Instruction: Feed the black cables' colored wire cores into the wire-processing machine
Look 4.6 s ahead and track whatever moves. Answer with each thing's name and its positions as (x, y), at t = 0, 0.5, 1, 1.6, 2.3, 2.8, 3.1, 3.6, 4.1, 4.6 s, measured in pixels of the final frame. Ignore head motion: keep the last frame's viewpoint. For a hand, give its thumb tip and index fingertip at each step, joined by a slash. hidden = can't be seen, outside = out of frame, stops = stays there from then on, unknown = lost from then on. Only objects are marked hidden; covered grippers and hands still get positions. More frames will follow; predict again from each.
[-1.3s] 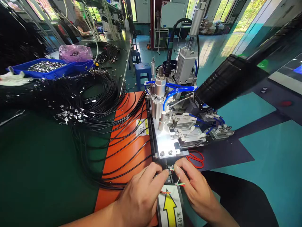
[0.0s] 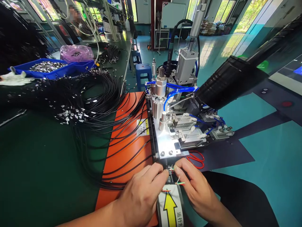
right hand: (177, 167)/(177, 178) (177, 168)/(177, 179) (177, 168)/(176, 178) (177, 168)/(177, 179) (177, 168)/(177, 178) (177, 168)/(176, 177) (175, 175)/(173, 182) (179, 176)/(175, 182) (179, 171)/(176, 174) (179, 170)/(175, 174)

